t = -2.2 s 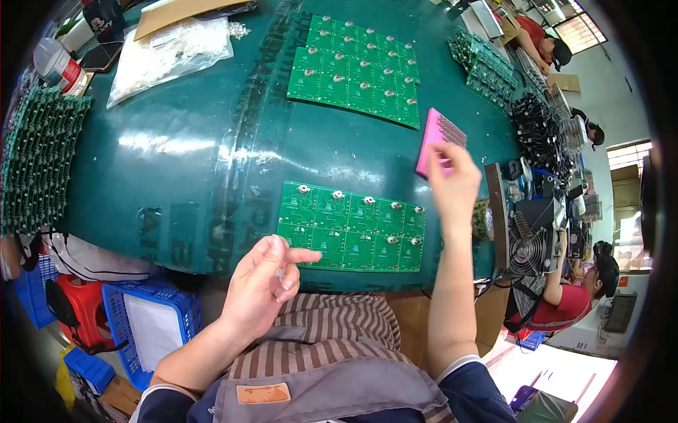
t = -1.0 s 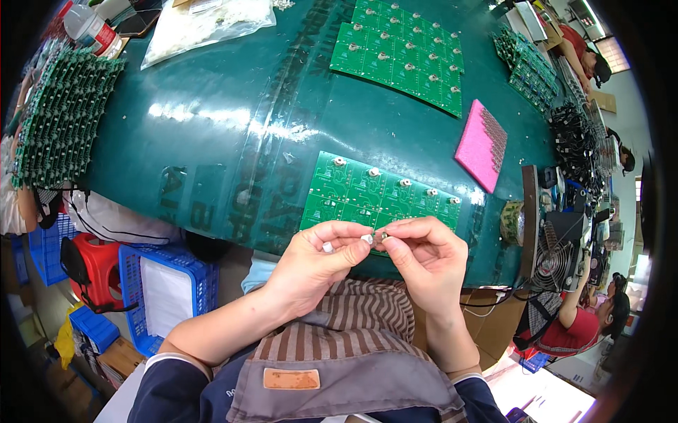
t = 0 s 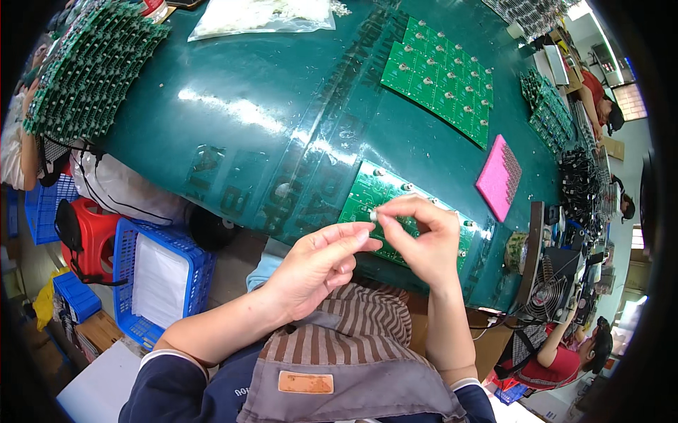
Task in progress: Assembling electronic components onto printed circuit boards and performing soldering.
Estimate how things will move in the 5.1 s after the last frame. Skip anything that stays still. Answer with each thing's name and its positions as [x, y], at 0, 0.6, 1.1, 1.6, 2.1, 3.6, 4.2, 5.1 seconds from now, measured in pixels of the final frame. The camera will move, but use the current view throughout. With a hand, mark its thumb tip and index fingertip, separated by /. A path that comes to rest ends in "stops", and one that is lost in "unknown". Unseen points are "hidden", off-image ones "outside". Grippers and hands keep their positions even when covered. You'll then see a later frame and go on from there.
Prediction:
handful of white plastic spacers: [338, 260] [330, 276] [343, 285] [346, 292] [353, 273] [362, 278] [357, 263] [351, 274]
small metal component with white spacer: hidden hidden hidden hidden hidden [406, 224] [396, 217] [393, 219]
left hand: [360, 236]/[372, 225] [350, 252]/[361, 251] [353, 258]/[370, 263] [364, 260]/[380, 270] [377, 273]/[386, 271] [380, 253]/[391, 246] [374, 262]/[385, 256] [362, 240]/[377, 252]
right hand: [382, 220]/[382, 212] [376, 206]/[376, 199] [381, 204]/[378, 196] [382, 213]/[380, 207] [507, 185]/[512, 187] [410, 228]/[413, 223] [402, 217]/[406, 214] [399, 221]/[405, 220]

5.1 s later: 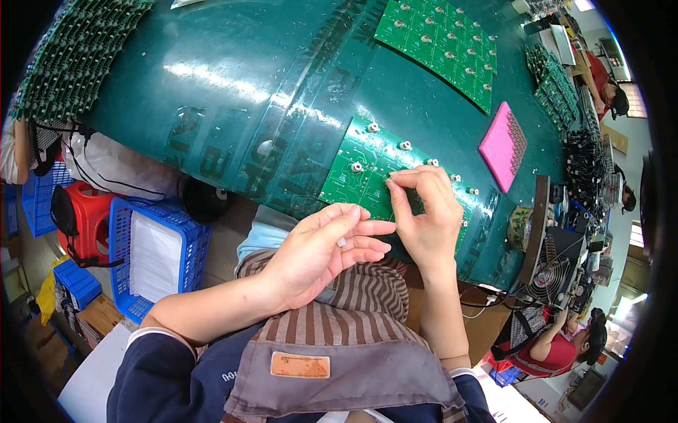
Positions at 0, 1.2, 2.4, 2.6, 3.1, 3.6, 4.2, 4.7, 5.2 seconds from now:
green circuit board panel: [392, 182] [392, 182] [392, 182] [392, 182] [392, 182] [400, 189] [415, 120] [417, 117] [419, 112]
green circuit board panel: hidden hidden hidden hidden hidden hidden [555, 92] [558, 94] [598, 126]
handful of white plastic spacers: [341, 242] [355, 230] hidden hidden hidden hidden hidden hidden hidden
small metal component with white spacer: [388, 181] [454, 92] stops
small metal component with white spacer: hidden [445, 226] [426, 196] [427, 197] [425, 197] [479, 110] stops
left hand: [353, 204]/[370, 218] [387, 229]/[396, 221] [395, 248]/[394, 261] [397, 251]/[395, 264] [396, 258]/[390, 266] [389, 239]/[409, 223] [404, 163]/[424, 149] [404, 157]/[424, 144] [405, 147]/[422, 138]
right hand: [395, 185]/[401, 183] [417, 235]/[427, 230] [426, 197]/[430, 194] [426, 197]/[430, 194] [425, 199]/[432, 198] [451, 197]/[460, 185] [539, 90]/[556, 75] [553, 104]/[562, 94] [594, 160]/[603, 142]

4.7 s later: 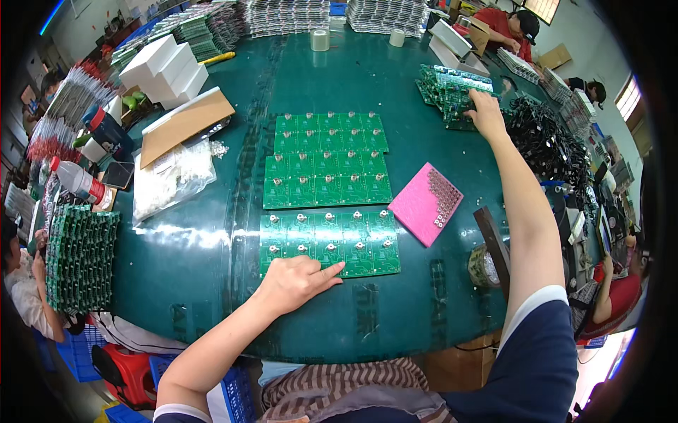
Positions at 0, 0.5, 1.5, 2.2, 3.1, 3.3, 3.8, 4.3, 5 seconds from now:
green circuit board panel: [331, 244] [330, 238] [321, 229] stops
green circuit board panel: [466, 98] [458, 152] [345, 320] stops
pink foam pad holding components: [426, 204] [426, 204] [426, 204] [427, 198] [434, 215] stops
handful of white plastic spacers: hidden hidden hidden hidden [356, 328] [349, 334] [340, 336] [342, 335] hidden
small metal component with white spacer: hidden hidden hidden hidden [394, 322] [394, 327] [383, 328] [384, 327] [377, 337]
left hand: [334, 281]/[342, 266] [332, 272]/[340, 260] [327, 262]/[331, 249] [340, 304]/[346, 295] [376, 322]/[382, 312] [380, 332]/[381, 319] [377, 338]/[374, 326] [379, 333]/[377, 323] [375, 341]/[372, 325]
right hand: [469, 111]/[470, 94] [494, 176]/[480, 163] [345, 303]/[346, 298] [443, 212]/[446, 210] [399, 320]/[399, 313] [398, 328]/[398, 321] [391, 330]/[393, 323] [392, 330]/[394, 323] [379, 336]/[384, 330]

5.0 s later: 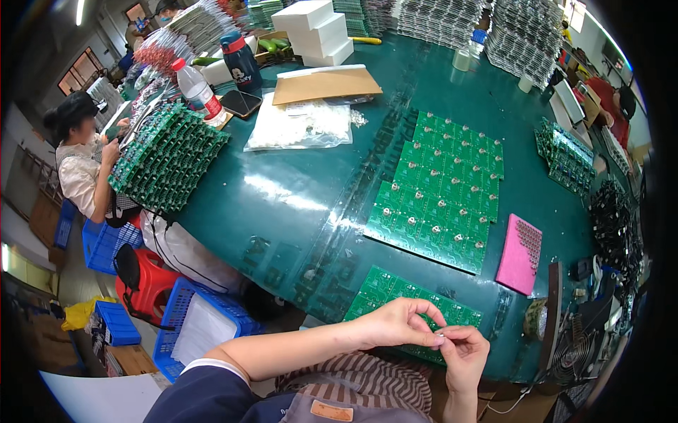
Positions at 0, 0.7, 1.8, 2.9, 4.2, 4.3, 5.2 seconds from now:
handful of white plastic spacers: hidden hidden [287, 115] hidden [347, 301] [351, 299] [385, 326]
small metal component with white spacer: [439, 339] [459, 330] [478, 306] stops
left hand: [440, 341]/[438, 327] [344, 124]/[322, 126] [289, 100]/[281, 109] [269, 143]/[266, 155] [354, 270]/[361, 281] [357, 279]/[366, 282] [407, 322]/[416, 320]
right hand: [440, 340]/[446, 335] [462, 334]/[467, 328] [484, 309]/[484, 301] [488, 311]/[488, 307] [485, 310]/[486, 306] [484, 312]/[485, 308] [539, 260]/[542, 258]

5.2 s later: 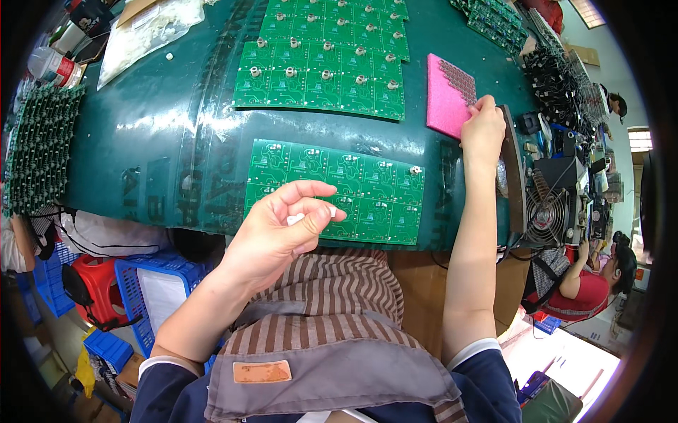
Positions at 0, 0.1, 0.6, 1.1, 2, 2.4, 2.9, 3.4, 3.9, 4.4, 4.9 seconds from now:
handful of white plastic spacers: [297, 219] [302, 218] [324, 223] [323, 229] [322, 240] [323, 243] [314, 231] [316, 233] [322, 238] [317, 238] hidden
small metal component with white spacer: hidden hidden [378, 218] [372, 227] [385, 160] stops
small metal component with white spacer: hidden hidden hidden hidden hidden hidden hidden hidden [367, 229] [366, 232] [384, 222]
left hand: [323, 205]/[335, 198] [328, 205]/[340, 200] [357, 213]/[365, 207] [361, 218]/[355, 205] [328, 199]/[347, 203] [326, 195]/[346, 209] [346, 219]/[357, 209] [348, 220]/[356, 214] [354, 228]/[360, 222] [354, 230]/[358, 224] [287, 138]/[273, 146]
right hand: [475, 109]/[479, 107] [477, 109]/[480, 106] [385, 221]/[387, 211] [374, 234]/[378, 224] [395, 161]/[397, 155] [393, 165]/[397, 160] [473, 118]/[482, 120] [477, 117]/[483, 122] [374, 235]/[378, 228] [369, 238]/[374, 231] [383, 229]/[391, 222]

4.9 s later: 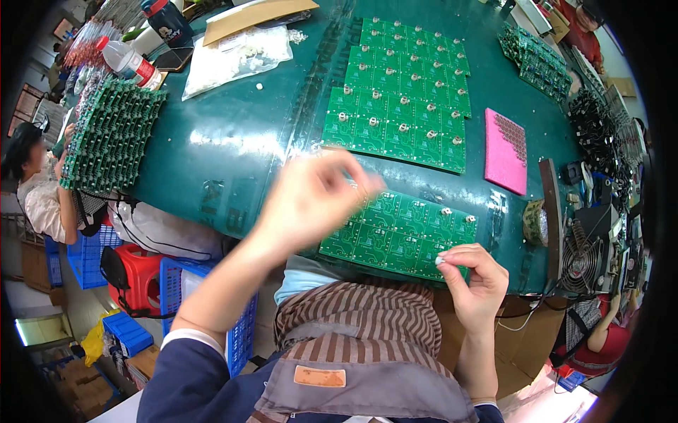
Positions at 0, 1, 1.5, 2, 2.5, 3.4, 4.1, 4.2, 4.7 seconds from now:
small metal component with white spacer: [440, 261] [443, 253] [442, 248] [443, 250] [444, 253] [457, 246] [464, 250] [460, 249] [454, 250]
left hand: [368, 181]/[355, 186] [280, 62]/[262, 68] [260, 47]/[256, 49] [282, 61]/[273, 67] [273, 58]/[265, 66] [289, 101]/[305, 96] [258, 132]/[245, 124] [263, 129]/[253, 122] [307, 166]/[321, 179]
right hand: [438, 267]/[445, 262] [448, 256]/[452, 252] [448, 251]/[452, 249] [456, 251]/[457, 246] [453, 255]/[456, 254] [466, 247]/[469, 244] [469, 251]/[474, 251] [466, 252]/[472, 252] [509, 191]/[514, 187]

